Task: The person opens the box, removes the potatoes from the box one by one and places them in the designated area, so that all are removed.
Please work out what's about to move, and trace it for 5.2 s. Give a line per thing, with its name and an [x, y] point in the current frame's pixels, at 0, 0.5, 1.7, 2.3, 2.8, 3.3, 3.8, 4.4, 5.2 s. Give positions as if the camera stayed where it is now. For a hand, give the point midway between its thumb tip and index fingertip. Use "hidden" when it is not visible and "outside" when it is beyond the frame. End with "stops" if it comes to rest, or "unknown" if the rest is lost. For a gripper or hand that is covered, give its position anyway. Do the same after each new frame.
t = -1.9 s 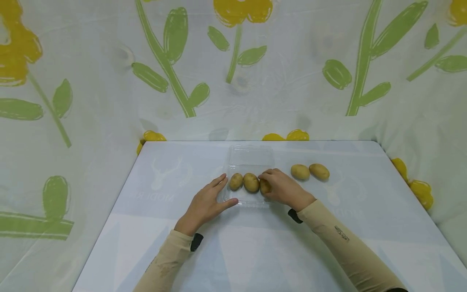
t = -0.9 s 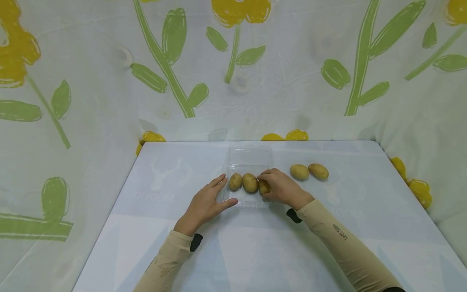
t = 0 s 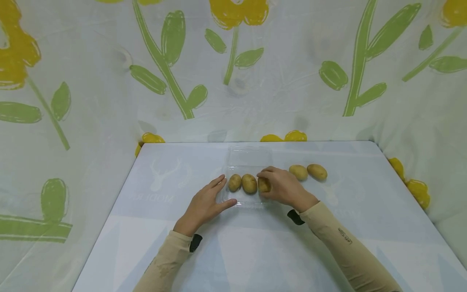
brownish potato: [264, 185] [268, 178] [306, 167] [330, 163] [341, 166] [337, 169] [335, 174] stops
right hand: [259, 187] [262, 180] [301, 169] [326, 164] [336, 166] [334, 170] [330, 175] stops

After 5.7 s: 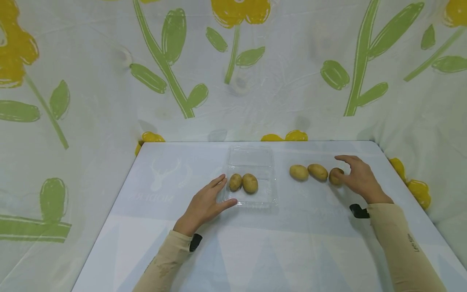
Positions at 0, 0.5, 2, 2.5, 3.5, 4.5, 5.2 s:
large yellow potato: [250, 183] [250, 183] [250, 183] [250, 183] [250, 184] [250, 184] [259, 174]
right hand: [333, 165] [321, 160] [261, 169] [253, 177] [244, 184] [244, 184] [252, 175]

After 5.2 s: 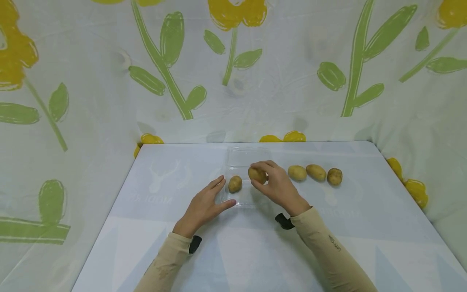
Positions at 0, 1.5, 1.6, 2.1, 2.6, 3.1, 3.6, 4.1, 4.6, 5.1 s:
large yellow potato: [257, 174] [311, 170] [315, 172] [325, 179] [324, 184] stops
right hand: [250, 175] [307, 171] [310, 172] [321, 177] [320, 182] [319, 184] [319, 182] [314, 176] [294, 171] [274, 166]

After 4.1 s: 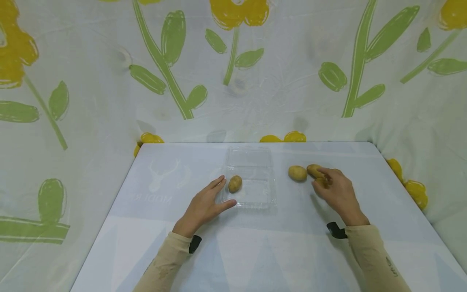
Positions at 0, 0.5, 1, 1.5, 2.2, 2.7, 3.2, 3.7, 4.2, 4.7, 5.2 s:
small yellow potato: [235, 184] [235, 184] [235, 184] [235, 184] [235, 184] [235, 185] [239, 187] [240, 188] [241, 188] [243, 187] [247, 184]
right hand: [315, 177] [295, 171] [275, 167] [256, 170] [235, 177] [230, 186] [233, 189] [234, 190] [234, 190] [236, 189] [240, 185]

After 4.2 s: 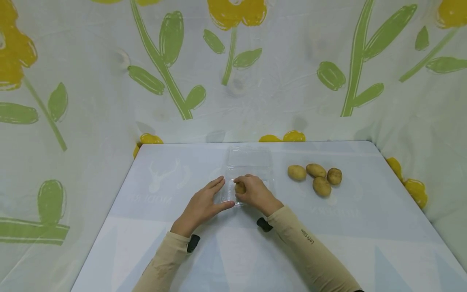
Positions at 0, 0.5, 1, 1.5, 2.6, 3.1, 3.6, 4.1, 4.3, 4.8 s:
small yellow potato: [240, 187] [242, 187] [246, 184] [252, 181] [286, 184] [308, 188] [324, 194] [328, 202] stops
right hand: [234, 189] [235, 189] [239, 185] [245, 182] [280, 183] [304, 187] [320, 193] [324, 200] stops

